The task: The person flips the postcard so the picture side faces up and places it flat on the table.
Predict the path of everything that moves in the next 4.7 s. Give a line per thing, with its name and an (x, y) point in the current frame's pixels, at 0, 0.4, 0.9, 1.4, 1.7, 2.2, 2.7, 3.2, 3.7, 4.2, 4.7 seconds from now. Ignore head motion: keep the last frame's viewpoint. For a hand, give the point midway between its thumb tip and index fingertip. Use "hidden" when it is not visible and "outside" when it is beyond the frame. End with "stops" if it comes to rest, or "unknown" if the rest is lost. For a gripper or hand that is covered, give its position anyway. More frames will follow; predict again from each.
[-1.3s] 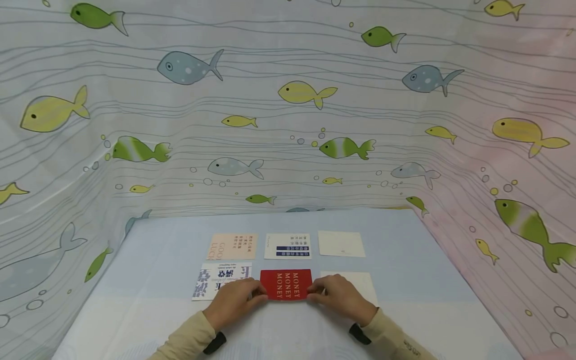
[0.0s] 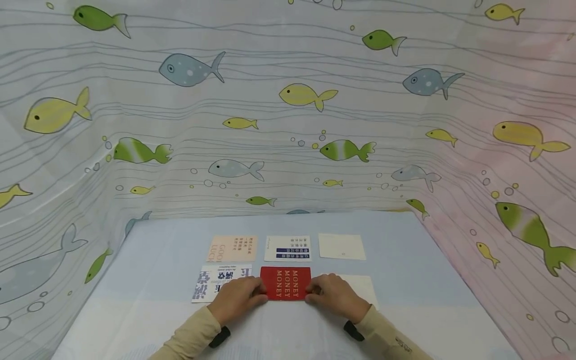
left hand: (262, 300) (262, 298) (260, 298) (267, 274) (282, 258) (311, 247) (318, 242) (318, 243) (318, 243) (314, 233) (318, 233)
right hand: (301, 300) (301, 298) (301, 297) (322, 266) (337, 253) (348, 243) (354, 240) (353, 244) (353, 243) (354, 241) (359, 234)

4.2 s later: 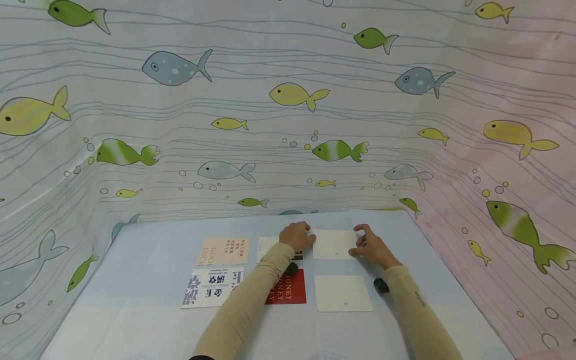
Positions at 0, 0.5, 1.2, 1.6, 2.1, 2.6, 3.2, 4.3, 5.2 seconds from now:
left hand: (307, 234) (311, 234) (313, 235) (313, 235) (313, 236) (315, 249) (316, 258) (313, 266) (312, 260)
right hand: (348, 241) (352, 235) (351, 240) (351, 237) (351, 238) (352, 247) (351, 255) (349, 263) (347, 257)

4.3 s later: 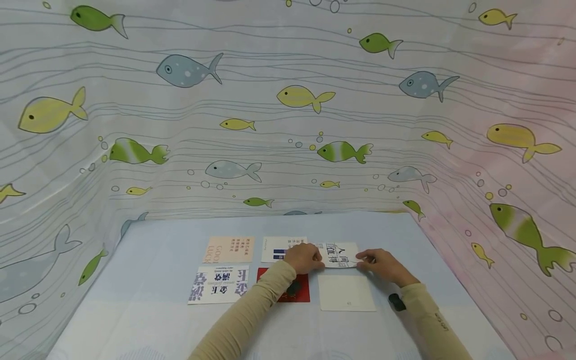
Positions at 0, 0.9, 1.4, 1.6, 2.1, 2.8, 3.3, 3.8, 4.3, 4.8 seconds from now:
left hand: (317, 266) (316, 259) (316, 259) (316, 258) (316, 256) (320, 272) (318, 288) stops
right hand: (352, 264) (351, 257) (350, 257) (351, 258) (351, 259) (361, 262) (358, 281) stops

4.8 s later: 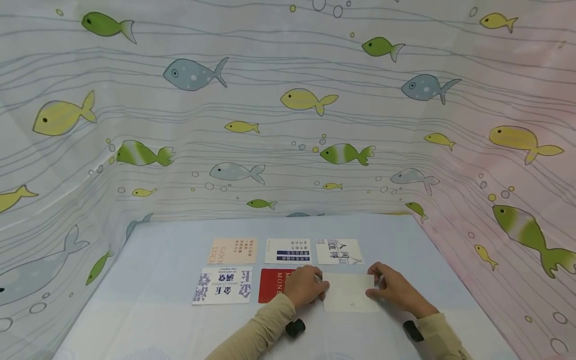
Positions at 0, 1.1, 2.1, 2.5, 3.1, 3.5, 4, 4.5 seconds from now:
pink postcard with large red characters: (349, 292) (348, 290) (346, 279) (346, 274) (349, 275) (350, 283) (349, 292) (347, 289)
left hand: (320, 284) (321, 277) (323, 269) (323, 267) (326, 275) (326, 292) (324, 305) (324, 303)
right hand: (363, 286) (366, 280) (366, 271) (365, 269) (367, 276) (369, 288) (367, 304) (366, 302)

